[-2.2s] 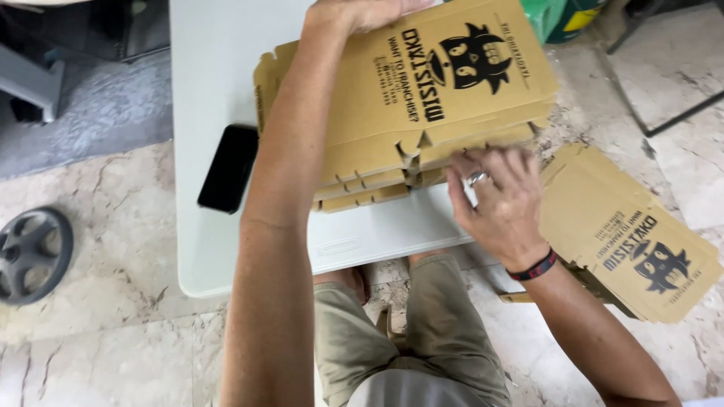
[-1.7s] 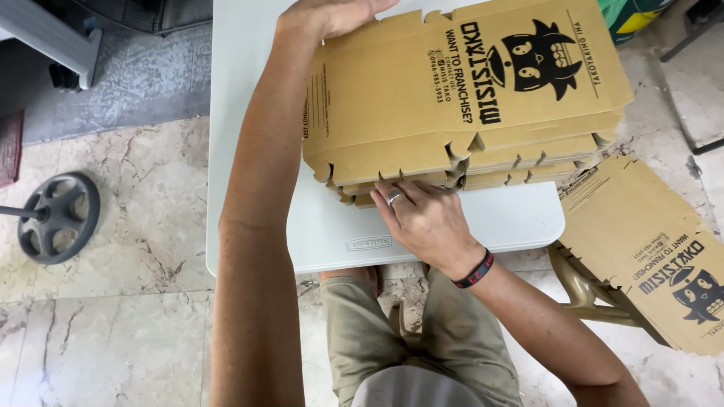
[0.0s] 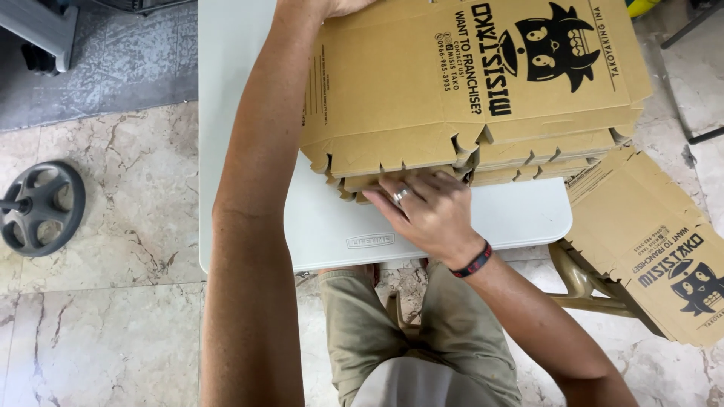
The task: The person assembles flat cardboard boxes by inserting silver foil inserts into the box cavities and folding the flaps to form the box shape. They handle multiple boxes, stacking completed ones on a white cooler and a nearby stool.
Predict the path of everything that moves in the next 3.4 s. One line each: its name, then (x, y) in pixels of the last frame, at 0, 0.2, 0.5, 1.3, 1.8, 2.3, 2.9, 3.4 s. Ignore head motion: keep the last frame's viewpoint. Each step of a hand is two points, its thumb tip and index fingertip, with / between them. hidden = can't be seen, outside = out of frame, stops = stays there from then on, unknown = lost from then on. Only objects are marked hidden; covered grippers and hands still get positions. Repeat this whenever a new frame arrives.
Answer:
right hand: (366, 191)/(379, 182) (441, 232)/(451, 236) (619, 163)/(635, 147) (637, 121)/(654, 84) (631, 130)/(659, 83) (623, 130)/(650, 87) (720, 241)/outside (702, 302)/(713, 322)

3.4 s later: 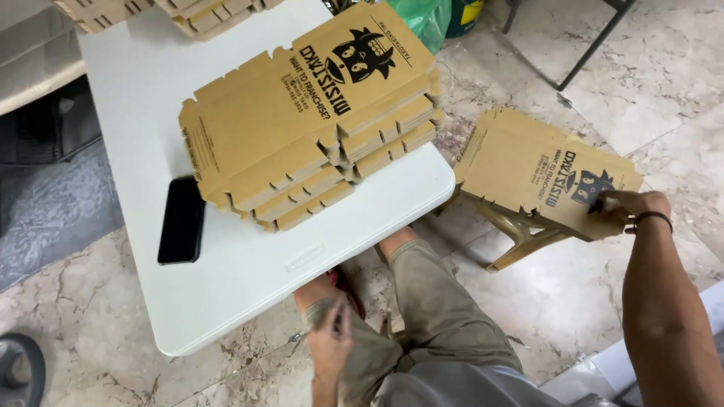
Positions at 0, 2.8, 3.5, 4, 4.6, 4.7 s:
bundle of flat printed cardboard box blanks: (547, 175) (516, 274) (397, 320) (398, 316) (378, 336) (385, 341)
left hand: (350, 311)/(345, 297) (391, 325)/(390, 316) (328, 392)/(302, 360) (333, 370)/(309, 362) (308, 374)/(307, 364) (312, 371)/(312, 361)
right hand: (602, 194)/(620, 206) (632, 287)/(613, 281) (471, 302)/(475, 268) (472, 288)/(474, 269) (395, 296)/(409, 253) (370, 310)/(373, 262)

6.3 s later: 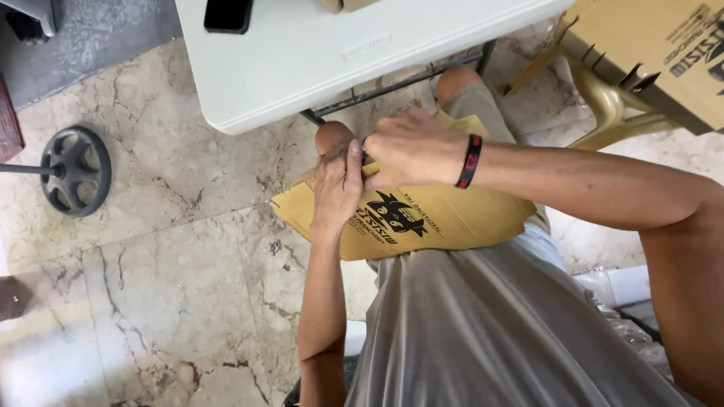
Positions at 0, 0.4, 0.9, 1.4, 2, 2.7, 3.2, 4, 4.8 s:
bundle of flat printed cardboard box blanks: (405, 213) (397, 222) (392, 228) (395, 226) (393, 217) (396, 217) (389, 218) (391, 213) (392, 211)
left hand: (356, 143)/(366, 180) (325, 169)/(338, 198) (320, 180)/(342, 207) stops
right hand: (367, 190)/(390, 173) (421, 188)/(399, 150) (465, 238)/(446, 220) (461, 226)/(426, 194) (449, 226)/(423, 189) (451, 219)/(429, 193) (449, 230)/(416, 187) (445, 203)/(412, 167) (441, 227)/(413, 189)

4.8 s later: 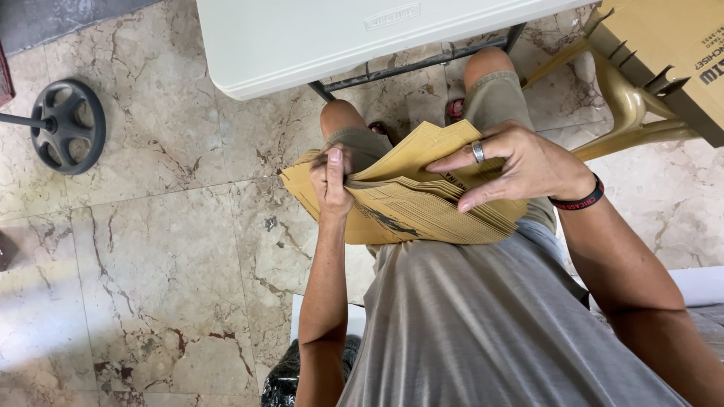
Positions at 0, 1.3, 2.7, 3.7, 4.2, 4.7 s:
bundle of flat printed cardboard box blanks: (405, 194) (403, 195) (387, 193) stops
right hand: (458, 214)/(433, 172) (451, 190)/(425, 162) (436, 206)/(416, 149) (428, 157)/(405, 149) (427, 209)/(404, 159) (425, 163)/(401, 148)

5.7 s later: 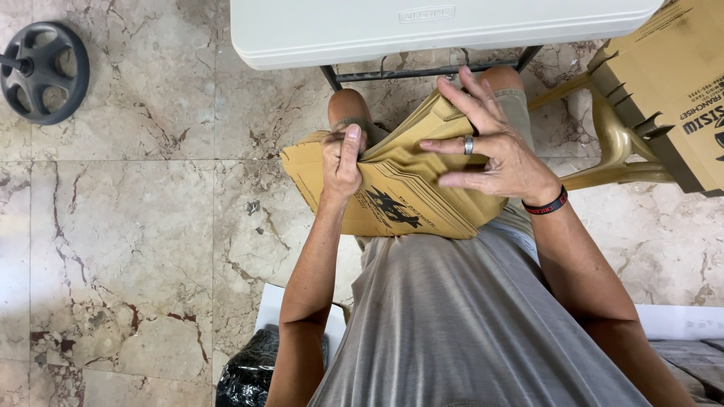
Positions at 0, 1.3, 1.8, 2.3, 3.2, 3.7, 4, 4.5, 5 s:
bundle of flat printed cardboard box blanks: (399, 179) (538, 132) outside (692, 195) (719, 163) (616, 169) (561, 173) (480, 178) (422, 111)
left hand: (355, 130)/(352, 164) outside unknown
right hand: (436, 174)/(425, 140) (660, 165)/(670, 160) outside outside outside unknown

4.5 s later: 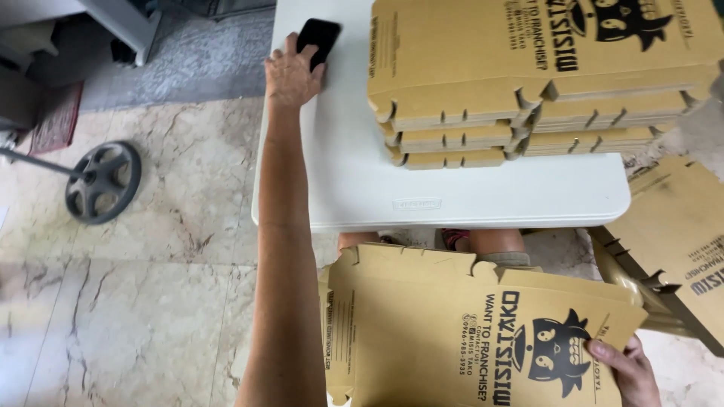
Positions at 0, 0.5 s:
black smartphone: (317, 42) (301, 67)
bundle of flat printed cardboard box blanks: (481, 333) (414, 282)
left hand: (320, 69)/(311, 40) (242, 168)/(265, 162)
right hand: (595, 346)/(597, 319) (511, 304)/(516, 274)

